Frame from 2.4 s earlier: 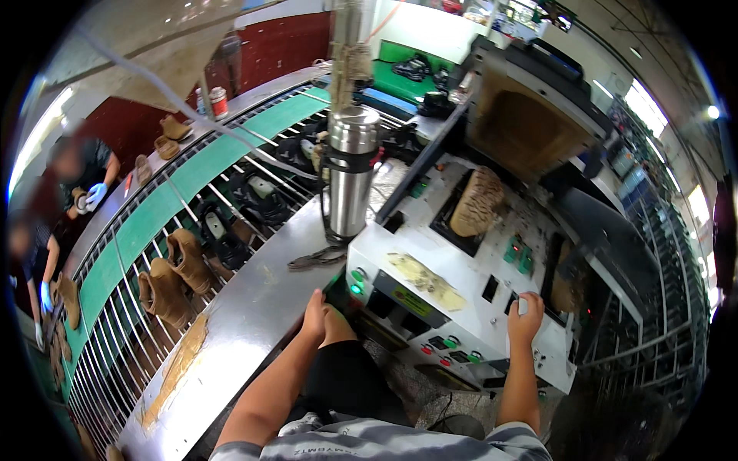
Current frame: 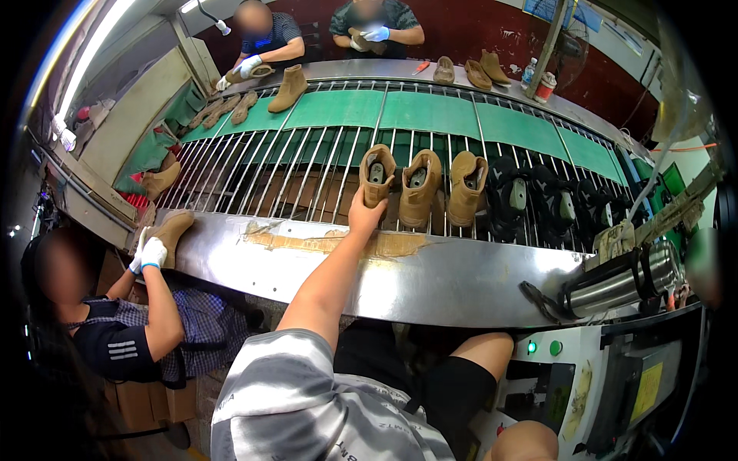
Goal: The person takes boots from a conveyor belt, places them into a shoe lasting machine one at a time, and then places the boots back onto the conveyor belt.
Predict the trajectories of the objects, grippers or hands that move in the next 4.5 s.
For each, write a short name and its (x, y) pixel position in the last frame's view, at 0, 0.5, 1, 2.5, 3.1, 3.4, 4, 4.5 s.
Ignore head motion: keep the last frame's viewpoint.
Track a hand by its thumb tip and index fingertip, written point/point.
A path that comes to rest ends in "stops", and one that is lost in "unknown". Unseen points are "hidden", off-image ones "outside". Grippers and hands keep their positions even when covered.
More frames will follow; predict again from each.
tan suede boot: (376, 175) (398, 183) stops
tan suede boot: (249, 74) (249, 74) (249, 74) (213, 158) (311, 208) (504, 404) outside hidden
left hand: (381, 203)/(368, 188) (392, 264)/(387, 251) (389, 263)/(383, 253) (223, 176)/(224, 181) (256, 202)/(257, 210) (428, 359)/(418, 367) outside (455, 301)/(445, 304)

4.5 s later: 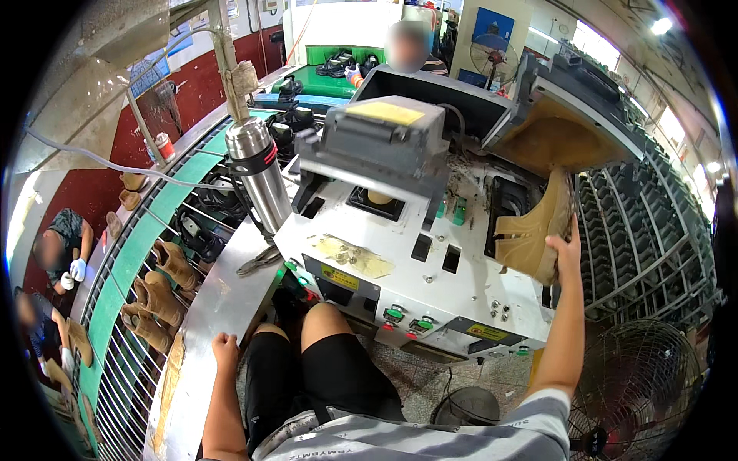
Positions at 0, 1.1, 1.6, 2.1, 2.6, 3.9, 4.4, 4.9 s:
tan suede boot: (379, 196) (379, 196) (379, 196) (379, 196) (360, 167) (171, 319) (133, 362) (132, 330)
tan suede boot: (540, 230) (518, 213) (519, 219) stops
left hand: (234, 334)/(231, 344) (233, 343)/(233, 353) (379, 355)/(375, 355) (382, 324)/(385, 326) (240, 332)/(240, 338) (193, 344)/(213, 306) (139, 371)/(140, 367) (149, 337)/(141, 339)
right hand: (550, 239)/(571, 213) (513, 214)/(529, 204) (550, 334)/(548, 334) (464, 353)/(466, 354) (376, 168)/(411, 147) (270, 350)/(270, 292) unknown

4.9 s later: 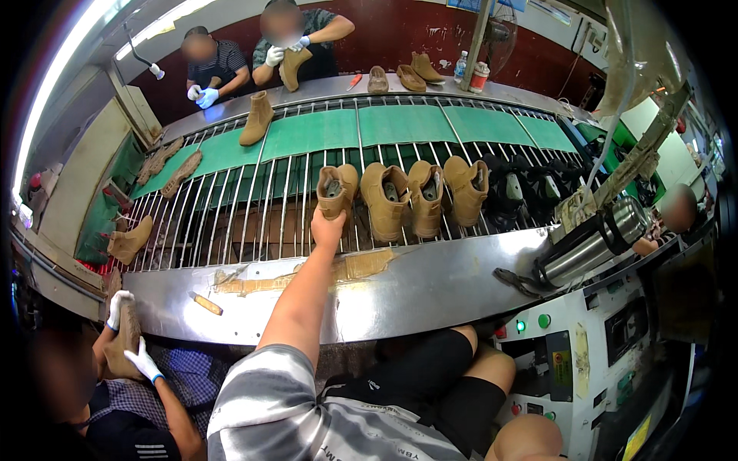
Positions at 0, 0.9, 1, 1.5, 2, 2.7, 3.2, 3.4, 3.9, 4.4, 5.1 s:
tan suede boot: (336, 191) (338, 200) (338, 201) (350, 197) stops
tan suede boot: (125, 341) (125, 341) (125, 341) (125, 341) (235, 231) (386, 351) (483, 425) (496, 429) (510, 428) (544, 427) (538, 413)
left hand: (343, 212)/(330, 204) (344, 238)/(328, 222) (346, 239)/(330, 222) (276, 226)/(258, 239) (243, 211)/(233, 238) (324, 322)/(383, 342) (462, 374)/(483, 381) (491, 371)/(503, 376) (521, 353)/(523, 363) (515, 423)/(518, 417) (500, 413)/(514, 398)

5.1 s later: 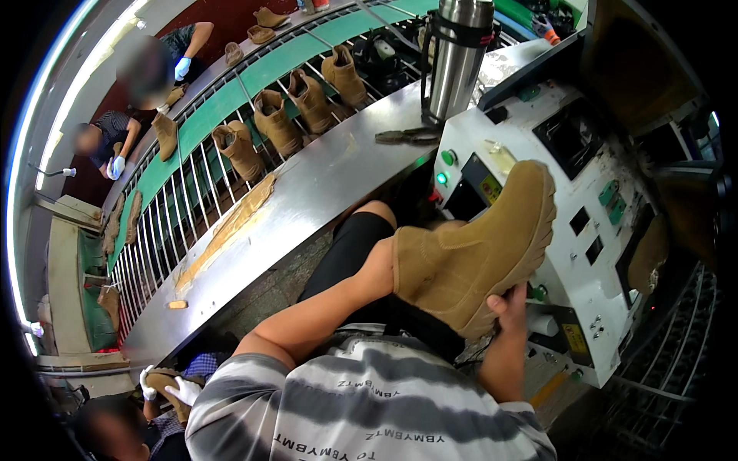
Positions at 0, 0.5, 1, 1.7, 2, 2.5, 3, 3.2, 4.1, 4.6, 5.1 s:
tan suede boot: (648, 255) (648, 255) (648, 255) (648, 255) (648, 255) (648, 255) (649, 250) (650, 252) (568, 240) (214, 204) (213, 170)
tan suede boot: (479, 254) (514, 253) (597, 166) (581, 136) (581, 132) (583, 130) (579, 127) (579, 127) hidden hidden hidden
left hand: (424, 267)/(432, 244) (463, 274)/(479, 248) (370, 170)/(366, 176) (367, 176)/(362, 183) (366, 176)/(361, 183) (364, 175)/(361, 180) (440, 163)/(448, 166) (381, 178)/(391, 183) (447, 270)/(506, 230) (203, 232)/(216, 212) (236, 179)/(214, 180)
right hand: (490, 300)/(507, 248) (535, 290)/(537, 245) (616, 158)/(636, 157) (581, 114)/(604, 119) (573, 114)/(595, 117) (576, 148)/(589, 143) (646, 254)/(665, 266) (647, 258)/(665, 260) (524, 312)/(566, 266) unknown

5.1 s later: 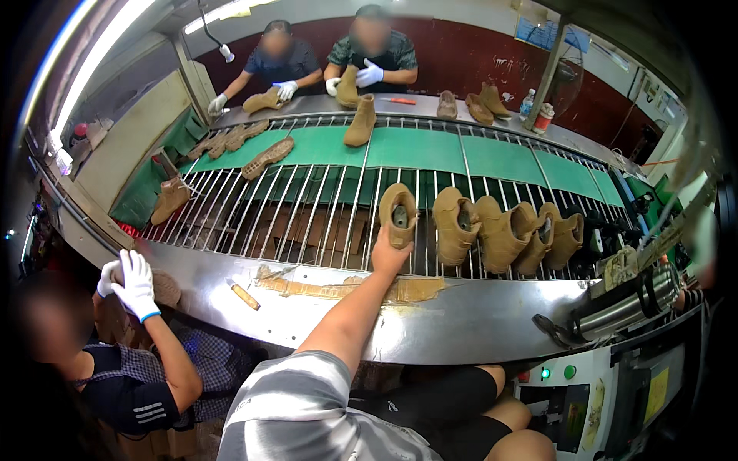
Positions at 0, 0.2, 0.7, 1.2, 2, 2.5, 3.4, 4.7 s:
tan suede boot: (398, 214) (403, 217) (414, 219) (419, 222) (433, 220) (440, 222) (454, 223) (454, 223)
tan suede boot: (361, 122) (361, 122) (361, 122) (361, 122) (361, 122) (361, 122) (356, 152) (352, 152)
left hand: (412, 244)/(391, 223) (415, 248)/(396, 224) (421, 252)/(403, 225) (425, 253)/(408, 226) (435, 256)/(419, 229) (440, 255)/(425, 227) (371, 177)/(371, 182) (367, 172)/(361, 181)

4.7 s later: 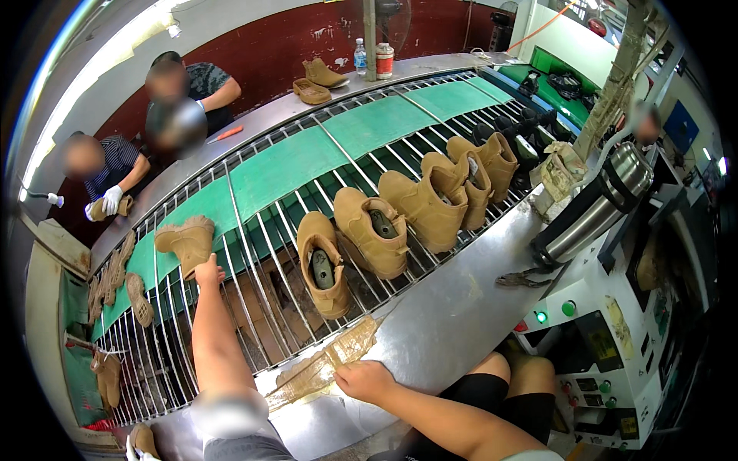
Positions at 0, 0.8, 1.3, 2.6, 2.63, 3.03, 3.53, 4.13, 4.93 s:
tan suede boot: (188, 243) (229, 319) (348, 418) hidden hidden (697, 343) (679, 346) stops
left hand: (213, 254)/(216, 265) (216, 340)/(221, 358) (342, 451)/outside (554, 376)/(552, 374) (542, 364)/(540, 364) (443, 336)/(443, 340) (453, 338)/(450, 340) (536, 362)/(534, 363) (579, 396)/(573, 396)
right hand: (338, 375)/(347, 377) (333, 374)/(341, 373) (388, 403)/(348, 418) unknown

